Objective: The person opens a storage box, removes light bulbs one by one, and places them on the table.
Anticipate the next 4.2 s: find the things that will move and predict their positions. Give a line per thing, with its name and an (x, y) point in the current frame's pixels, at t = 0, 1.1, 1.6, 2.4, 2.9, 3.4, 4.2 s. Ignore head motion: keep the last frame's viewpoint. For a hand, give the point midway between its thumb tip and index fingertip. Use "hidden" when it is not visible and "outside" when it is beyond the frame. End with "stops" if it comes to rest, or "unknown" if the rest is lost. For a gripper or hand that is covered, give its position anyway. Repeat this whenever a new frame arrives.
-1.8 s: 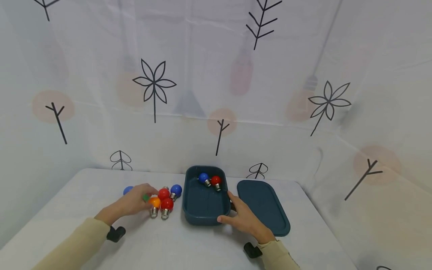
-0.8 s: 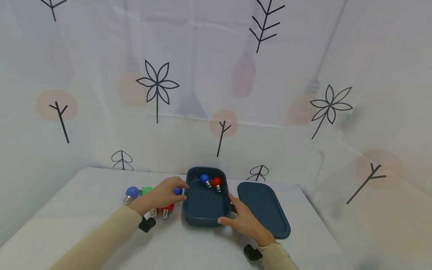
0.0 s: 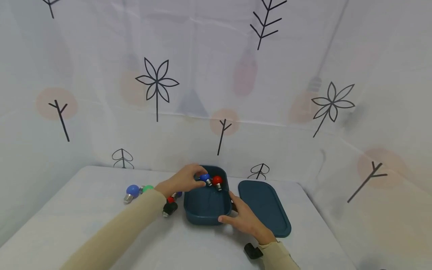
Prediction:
red light bulb: (217, 182) (217, 182) (217, 182) (219, 185) (219, 185) (216, 181) (201, 181)
left hand: (212, 180) (224, 178) (226, 182) (229, 189) (228, 189) (225, 184) (211, 184)

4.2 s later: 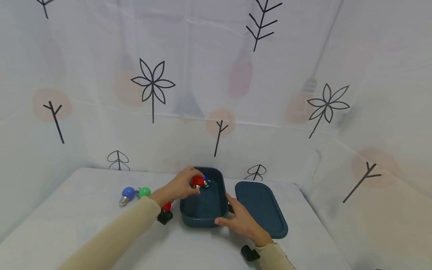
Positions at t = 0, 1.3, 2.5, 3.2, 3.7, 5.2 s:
red light bulb: (198, 182) (149, 194) (137, 206) stops
left hand: (208, 186) (158, 196) (148, 208) (146, 206) (154, 195) (210, 177)

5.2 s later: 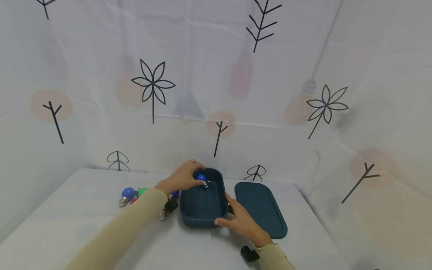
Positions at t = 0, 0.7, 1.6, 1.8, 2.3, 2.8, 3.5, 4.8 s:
blue light bulb: (202, 180) (202, 180) (208, 185) (209, 186) (210, 187) (211, 186) (202, 179) (155, 197)
left hand: (210, 177) (216, 179) (217, 188) (217, 190) (218, 191) (218, 189) (211, 184) (165, 199)

